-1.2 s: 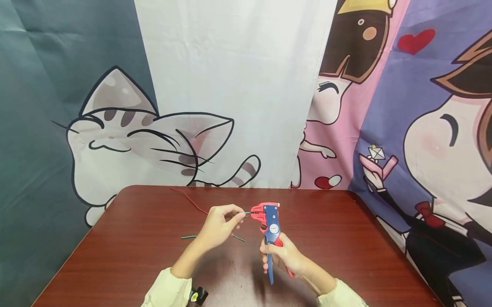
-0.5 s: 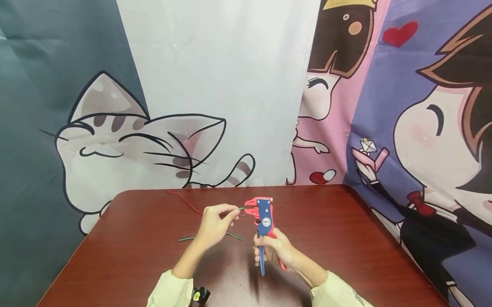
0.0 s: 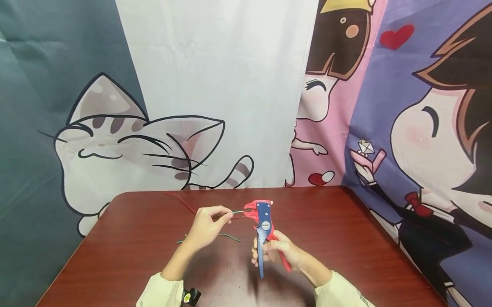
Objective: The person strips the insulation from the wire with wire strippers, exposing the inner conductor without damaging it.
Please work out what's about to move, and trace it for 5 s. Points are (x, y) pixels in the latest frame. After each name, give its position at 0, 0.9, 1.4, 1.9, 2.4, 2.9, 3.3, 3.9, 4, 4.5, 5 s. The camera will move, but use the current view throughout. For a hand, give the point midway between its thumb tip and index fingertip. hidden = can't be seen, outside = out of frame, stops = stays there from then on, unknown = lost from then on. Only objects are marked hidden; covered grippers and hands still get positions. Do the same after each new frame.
green wire: (234, 212) (233, 214) (234, 215) (238, 216) (238, 212) (236, 215) (237, 216) (237, 216) (238, 214) (234, 216) (222, 212)
left hand: (232, 217) (231, 218) (232, 219) (236, 218) (237, 217) (234, 218) (234, 219) (235, 220) (236, 219) (233, 220) (222, 218)

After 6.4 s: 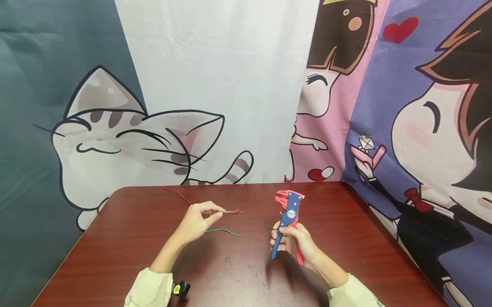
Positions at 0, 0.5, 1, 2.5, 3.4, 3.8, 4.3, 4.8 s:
red and blue wire stripper: (290, 216) (281, 221) (273, 226) (268, 235) (268, 234) (265, 231) stops
left hand: (222, 215) (221, 218) (221, 219) (220, 214) (221, 220) (221, 224) (219, 230) (218, 231)
right hand: (276, 231) (269, 239) (264, 246) (259, 257) (261, 259) (259, 252) (258, 249) (260, 248)

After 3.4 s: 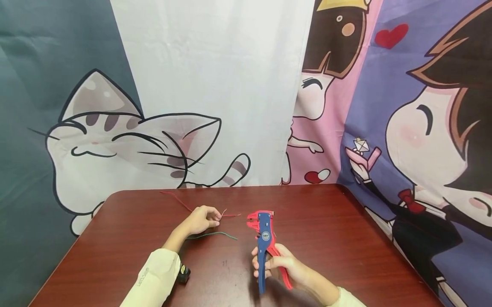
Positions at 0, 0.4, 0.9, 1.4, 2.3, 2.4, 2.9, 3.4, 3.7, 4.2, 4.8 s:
green wire: (207, 234) (207, 234) (217, 233) (218, 232) (218, 229) (218, 230) (219, 230) (222, 226) (225, 221) (228, 218) (231, 220)
left hand: (218, 223) (218, 227) (216, 233) (216, 233) (216, 230) (216, 231) (216, 232) (219, 227) (222, 223) (227, 223) (230, 224)
right hand: (258, 261) (257, 254) (255, 251) (257, 250) (258, 254) (258, 255) (261, 257) stops

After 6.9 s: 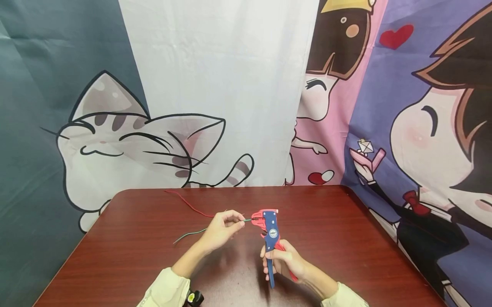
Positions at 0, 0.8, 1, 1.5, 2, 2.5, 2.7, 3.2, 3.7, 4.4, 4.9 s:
red and blue wire stripper: (272, 234) (272, 236) (271, 234) (274, 233) (269, 234) (268, 236) (267, 235) (265, 236) (262, 233) (263, 232) (308, 215)
green wire: (204, 230) (204, 231) (205, 230) (196, 233) (196, 233) (199, 232) (196, 233) (193, 233) (191, 232) (191, 232) (180, 234)
left hand: (244, 225) (244, 226) (244, 225) (235, 224) (237, 225) (240, 226) (239, 225) (235, 226) (230, 225) (227, 225) (198, 228)
right hand: (264, 259) (263, 261) (262, 260) (266, 258) (264, 260) (261, 261) (261, 260) (261, 258) (258, 256) (258, 252) (298, 226)

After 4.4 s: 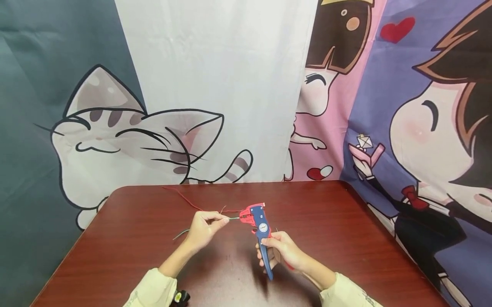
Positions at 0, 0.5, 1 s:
red and blue wire stripper: (262, 229) (307, 211) hidden
green wire: (190, 229) (179, 231) hidden
left hand: (227, 222) (197, 225) unknown
right hand: (257, 249) (298, 223) unknown

